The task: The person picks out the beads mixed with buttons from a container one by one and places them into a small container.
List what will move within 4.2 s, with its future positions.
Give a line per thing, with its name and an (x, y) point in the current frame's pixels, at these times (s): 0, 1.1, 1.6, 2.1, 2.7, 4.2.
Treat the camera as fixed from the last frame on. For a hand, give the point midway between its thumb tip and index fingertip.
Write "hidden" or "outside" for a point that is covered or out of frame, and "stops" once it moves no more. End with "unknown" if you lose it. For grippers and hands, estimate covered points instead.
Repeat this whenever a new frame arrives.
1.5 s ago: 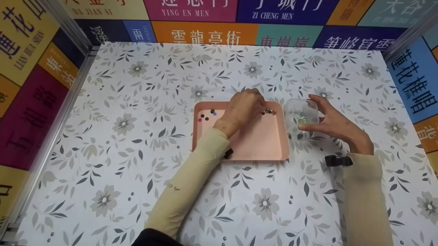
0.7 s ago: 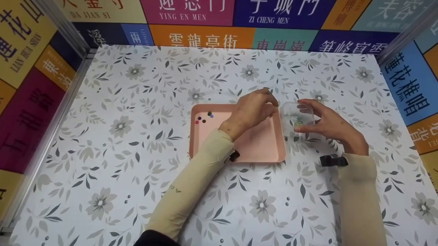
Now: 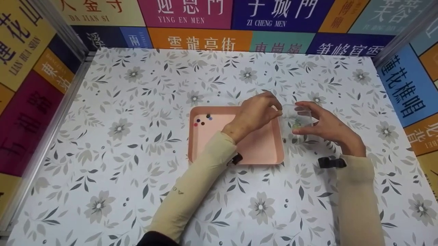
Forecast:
left hand: (286, 109) (291, 115) (290, 116) (288, 111) (275, 109) (267, 111)

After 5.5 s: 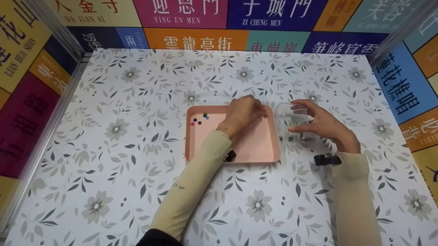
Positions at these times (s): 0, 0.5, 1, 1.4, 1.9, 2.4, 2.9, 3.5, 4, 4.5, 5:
small bead: hidden (268, 107) (275, 108) (281, 111) hidden hidden hidden hidden hidden hidden hidden
left hand: (268, 109) (272, 104) (279, 105) (285, 109) (285, 111) (280, 105) (269, 108) (272, 114) (270, 114) (269, 114) (275, 106)

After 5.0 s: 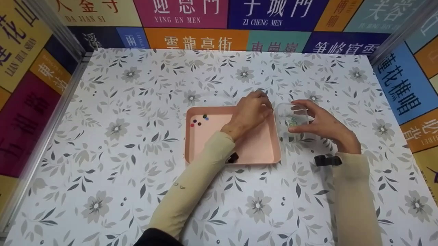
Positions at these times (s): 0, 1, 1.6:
left hand: (275, 107) (289, 114) (285, 111)

